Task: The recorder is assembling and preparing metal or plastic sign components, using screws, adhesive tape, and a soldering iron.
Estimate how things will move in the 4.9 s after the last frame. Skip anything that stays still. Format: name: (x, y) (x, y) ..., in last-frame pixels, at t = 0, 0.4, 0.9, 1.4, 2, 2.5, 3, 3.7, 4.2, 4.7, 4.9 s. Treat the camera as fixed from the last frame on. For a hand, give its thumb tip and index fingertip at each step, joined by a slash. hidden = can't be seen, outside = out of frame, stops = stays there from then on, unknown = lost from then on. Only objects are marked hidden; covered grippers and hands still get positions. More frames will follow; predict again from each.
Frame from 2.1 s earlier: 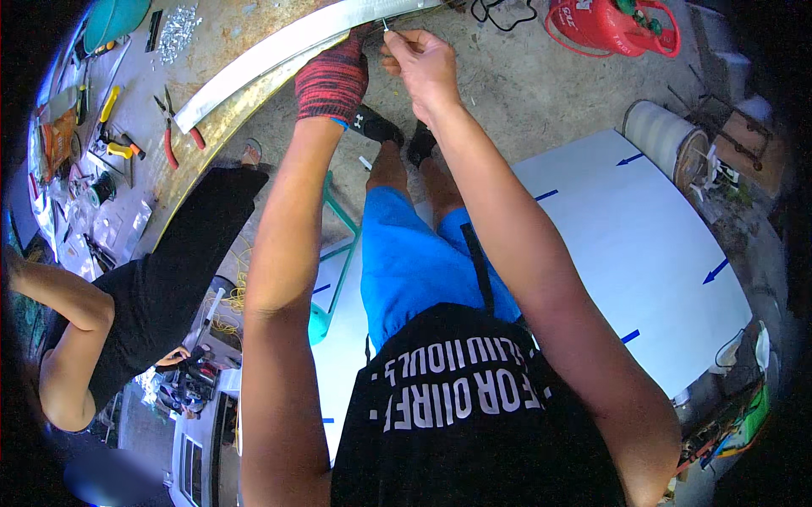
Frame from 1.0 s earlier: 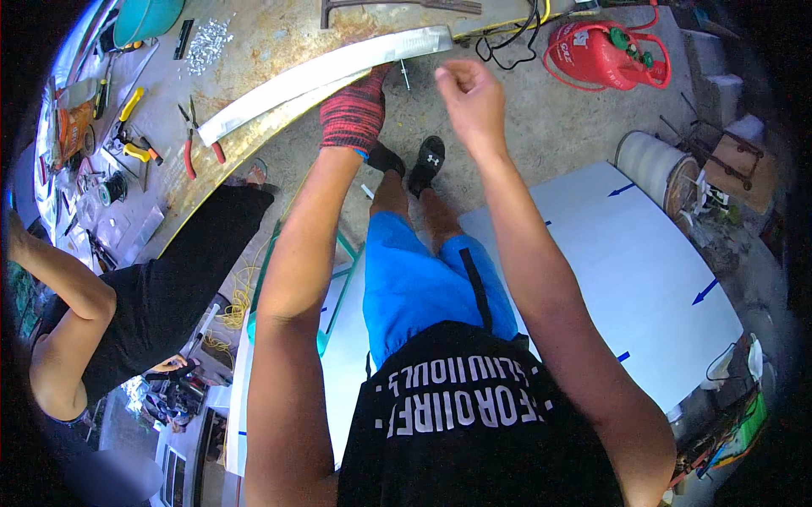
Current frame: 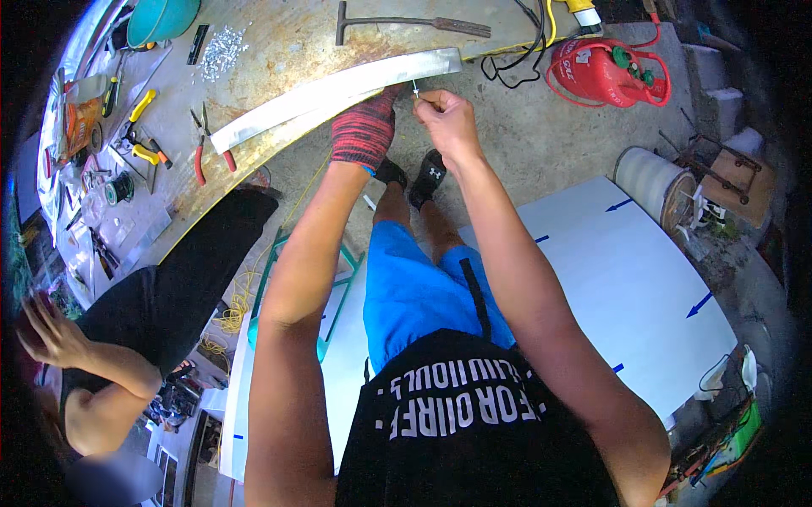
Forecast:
long silver metal channel piece: (332, 90) (330, 90) (331, 93) (333, 98) (332, 107) (342, 109) (342, 107) (332, 93) (329, 81) (323, 82) (322, 80)
thin white applicator brush: hidden hidden hidden hidden hidden outside outside (470, 54) (465, 118) (455, 113) (455, 114)
left hand: (383, 106)/(398, 77) (381, 109)/(397, 85) (385, 108)/(397, 83) (382, 107)/(392, 83) (388, 109)/(395, 87) (404, 117)/(411, 93) (401, 113)/(408, 88) (383, 110)/(388, 87) (380, 106)/(387, 76) stops
right hand: (415, 101)/(414, 101) (412, 105)/(412, 103) (415, 105)/(414, 103) (466, 81)/(464, 79) outside outside outside (502, 91)/(504, 84) (481, 144)/(485, 138) (467, 135)/(472, 129) (467, 137)/(472, 131)

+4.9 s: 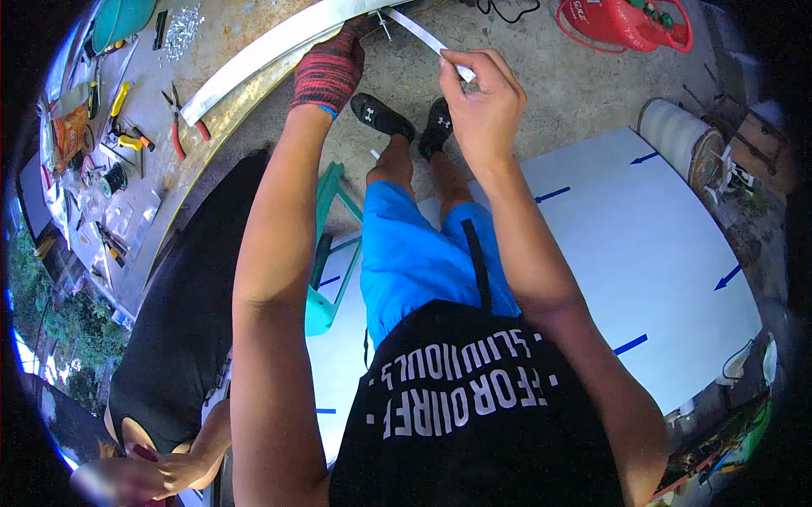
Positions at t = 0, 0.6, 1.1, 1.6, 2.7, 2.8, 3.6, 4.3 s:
long silver metal channel piece: (289, 33) (288, 33) (289, 31) (289, 33) (315, 49) (314, 50) (304, 54) (299, 36)
left hand: (358, 46)/(361, 15) (358, 46)/(359, 11) (358, 45)/(360, 12) (356, 48)/(359, 14) (368, 51)/(375, 25) (370, 52)/(379, 25) (369, 50)/(375, 23) (359, 47)/(362, 17)

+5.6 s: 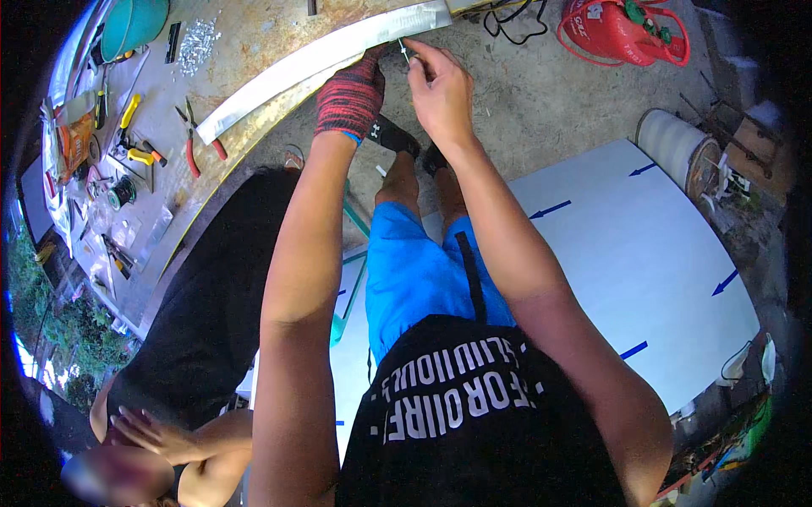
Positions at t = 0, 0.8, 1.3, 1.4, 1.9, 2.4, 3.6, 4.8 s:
long silver metal channel piece: (315, 57) (315, 60) (314, 59) (315, 58) (323, 74) (323, 73) (315, 60) (312, 58)
green-handled soldering iron: hidden hidden hidden hidden hidden outside (494, 154) (479, 144)
right hand: (414, 61)/(412, 43) (419, 54)/(420, 41) (413, 55)/(413, 37) (426, 58)/(424, 44) outside outside (504, 184)/(509, 161) (490, 174)/(494, 148)

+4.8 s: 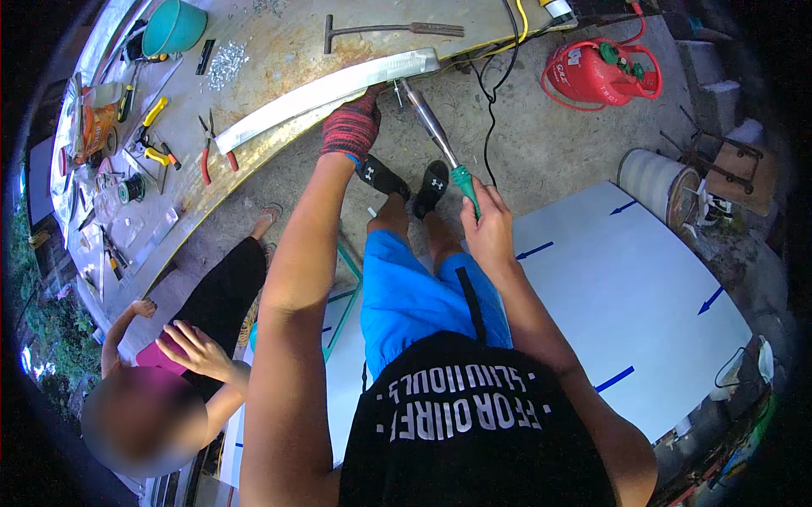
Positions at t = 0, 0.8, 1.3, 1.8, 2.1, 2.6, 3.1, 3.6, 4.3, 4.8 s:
left hand: (375, 111)/(379, 81) (377, 110)/(375, 84) (371, 107)/(377, 77) (379, 109)/(375, 81) (394, 104)/(381, 77) (409, 113)/(381, 80) stops

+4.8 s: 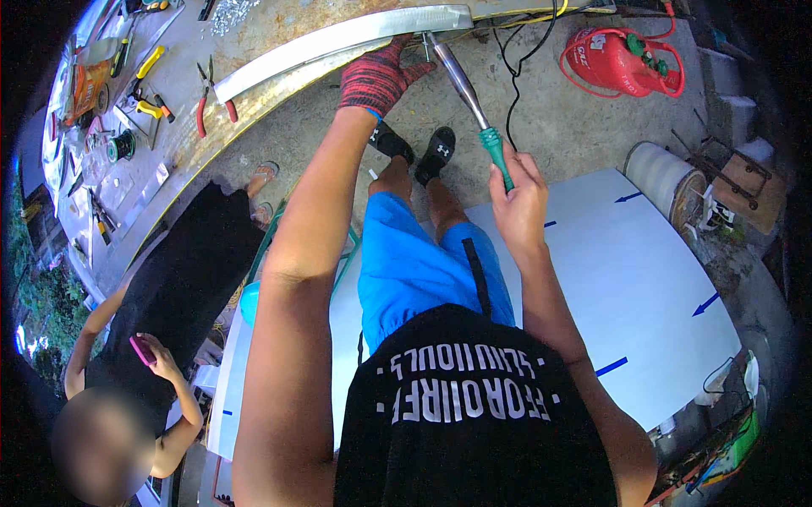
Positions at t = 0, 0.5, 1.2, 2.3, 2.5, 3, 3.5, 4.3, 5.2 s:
long silver metal channel piece: (336, 41) (338, 39) (335, 40) (338, 39) (337, 39) (341, 35) (339, 33) (318, 10) (155, 37)
small silver bolt: (426, 47) (427, 47) (425, 48) (425, 48) (425, 47) (426, 44) (427, 46) outside (205, 5)
green-handled soldering iron: (487, 131) (486, 133) (492, 138) (562, 161) (563, 161) (574, 157) (596, 150) (661, 148) outside
left hand: (433, 69)/(406, 33) (431, 69)/(404, 38) (432, 68)/(406, 35) (435, 69)/(409, 36) (433, 69)/(407, 34) (423, 80)/(401, 30) (361, 47)/(350, 15) (313, 9)/outside (140, 63)/(137, 33)
right hand: (496, 166)/(504, 141) (495, 169)/(502, 144) (502, 173)/(508, 149) (560, 202)/(568, 174) (560, 200)/(568, 174) (568, 198)/(575, 173) (588, 192)/(595, 169) (635, 196)/(645, 170) (600, 18)/outside

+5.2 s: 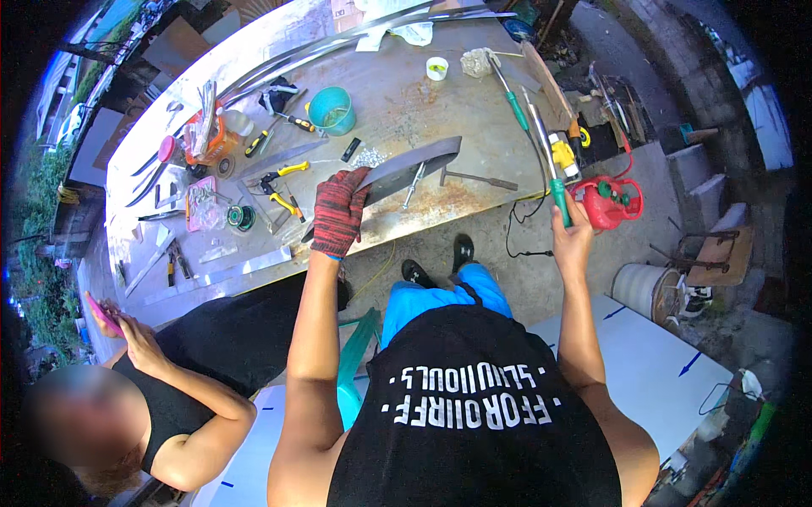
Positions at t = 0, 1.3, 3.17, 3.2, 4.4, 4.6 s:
long silver metal channel piece: (381, 181) (358, 188) (318, 298) (318, 292) (328, 279) (331, 273)
small silver bolt: (415, 184) hidden (297, 222) (299, 217) (296, 217) (299, 208)
green-handled soldering iron: (556, 181) (499, 108) stops
left hand: (367, 189)/(368, 170) (361, 216)/(348, 221) (305, 291)/(290, 267) (304, 290)/(290, 266) (305, 265)/(298, 265) (307, 261)/(300, 259)
right hand: (558, 209)/(564, 192) (499, 127)/(506, 115) (424, 174)/(420, 173) (422, 172)/(419, 171) (382, 169)/(378, 175) (379, 174)/(374, 175)

